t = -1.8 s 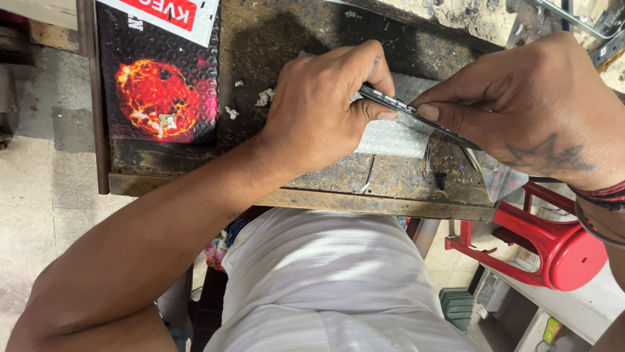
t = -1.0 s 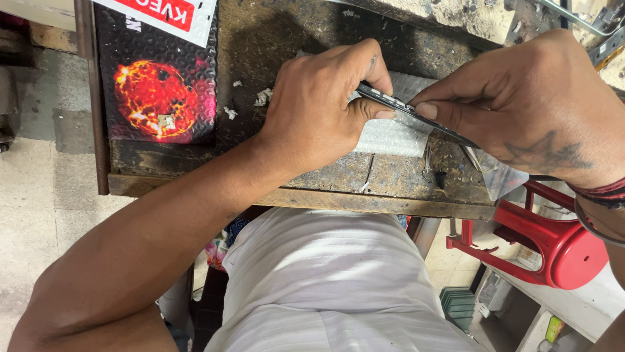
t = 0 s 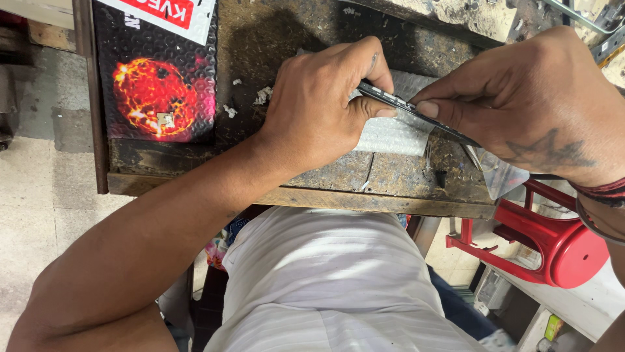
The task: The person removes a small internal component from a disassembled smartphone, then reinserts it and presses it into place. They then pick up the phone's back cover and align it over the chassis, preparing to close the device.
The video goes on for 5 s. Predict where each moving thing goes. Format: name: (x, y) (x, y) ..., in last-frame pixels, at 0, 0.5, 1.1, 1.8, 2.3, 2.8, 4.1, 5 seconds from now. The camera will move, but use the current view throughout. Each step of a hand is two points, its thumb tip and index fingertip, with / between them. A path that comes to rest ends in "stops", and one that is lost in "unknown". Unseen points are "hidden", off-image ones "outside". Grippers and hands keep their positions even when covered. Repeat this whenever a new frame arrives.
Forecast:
opened smartphone chassis with battery: (417, 112) (417, 110) (417, 117) (424, 123) (433, 125) (424, 122) (396, 116) (395, 111)
left hand: (400, 111)/(376, 83) (400, 109)/(373, 81) (397, 121)/(374, 92) (447, 158)/(426, 122) (465, 167)/(468, 119) (460, 167)/(464, 123) (380, 150)/(438, 53) (437, 123)/(459, 42)
right hand: (431, 113)/(432, 95) (431, 109)/(431, 94) (427, 122)/(427, 107) (469, 168)/(486, 141) (508, 179)/(530, 154) (510, 177)/(527, 156) (434, 148)/(435, 111) outside

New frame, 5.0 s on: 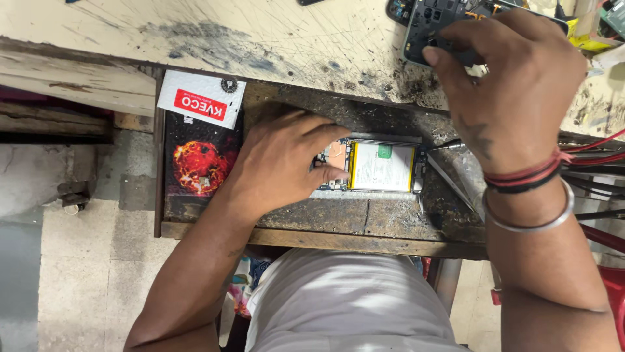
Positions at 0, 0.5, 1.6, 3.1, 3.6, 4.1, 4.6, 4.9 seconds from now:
small black camera module: (433, 43) hidden hidden (312, 187) (316, 186) (318, 181) stops
left hand: (343, 175)/(346, 129) (297, 164)/(296, 138) (273, 152)/(274, 141) (269, 171)/(262, 158) (270, 173)/(265, 166) (269, 164)/(275, 159) (280, 156)/(281, 148) (295, 147)/(294, 139)
right hand: (442, 65)/(454, 48) (385, 94)/(380, 84) (364, 111)/(358, 109) (271, 205)/(258, 198) (294, 221)/(263, 209) (300, 217)/(279, 202) (305, 161)/(301, 146) (317, 152)/(310, 138)

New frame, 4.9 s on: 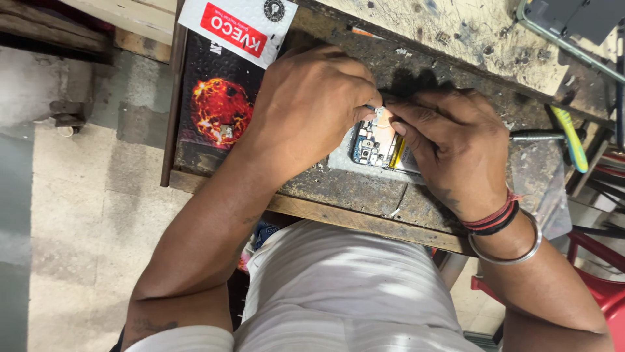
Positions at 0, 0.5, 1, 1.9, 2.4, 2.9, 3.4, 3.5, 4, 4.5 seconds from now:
left hand: (371, 114)/(373, 101) (369, 113)/(368, 104) (315, 101)/(317, 104) (354, 109)/(346, 96) (370, 105)/(366, 89) (375, 106)/(377, 85) (407, 105)/(414, 84) (414, 106)/(421, 85) (434, 111)/(441, 90) (463, 116)/(470, 94)
right hand: (397, 126)/(395, 104) (410, 134)/(388, 111) (366, 137)/(337, 112) (387, 136)/(355, 110) (407, 138)/(379, 106) (418, 139)/(397, 108) (443, 146)/(431, 103) (446, 149)/(438, 104) (471, 157)/(466, 111) (498, 162)/(499, 116)

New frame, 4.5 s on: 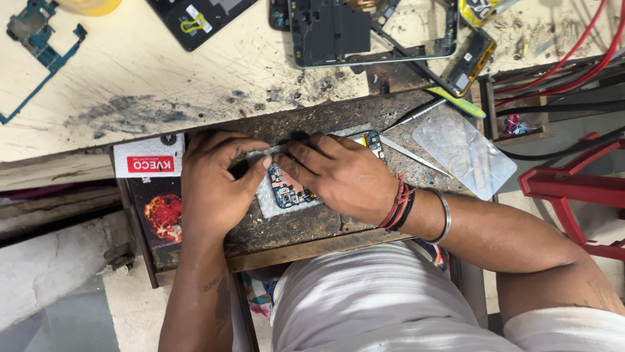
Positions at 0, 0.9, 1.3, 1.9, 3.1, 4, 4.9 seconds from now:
left hand: (268, 160)/(262, 145) (296, 120)/(287, 113) (288, 102)/(282, 92) (274, 88)/(270, 72) (221, 136)/(224, 114) (257, 162)/(261, 148) (234, 184)/(228, 166)
right hand: (309, 178)/(279, 152) (338, 169)/(319, 129) (341, 180)/(309, 107) (324, 156)/(294, 85) (274, 197)/(243, 135) (309, 213)/(286, 153) (267, 196)/(249, 159)

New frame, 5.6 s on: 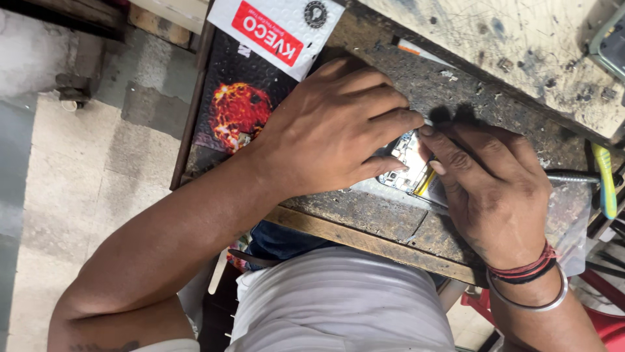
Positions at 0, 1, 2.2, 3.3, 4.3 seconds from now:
left hand: (397, 172)/(414, 117) (379, 173)/(397, 121) (379, 172)/(394, 116) (376, 169)/(396, 116) (396, 176)/(414, 120)
right hand: (434, 158)/(425, 132) (427, 160)/(402, 129) (422, 160)/(394, 131) (411, 158)/(398, 133) (435, 169)/(424, 138)

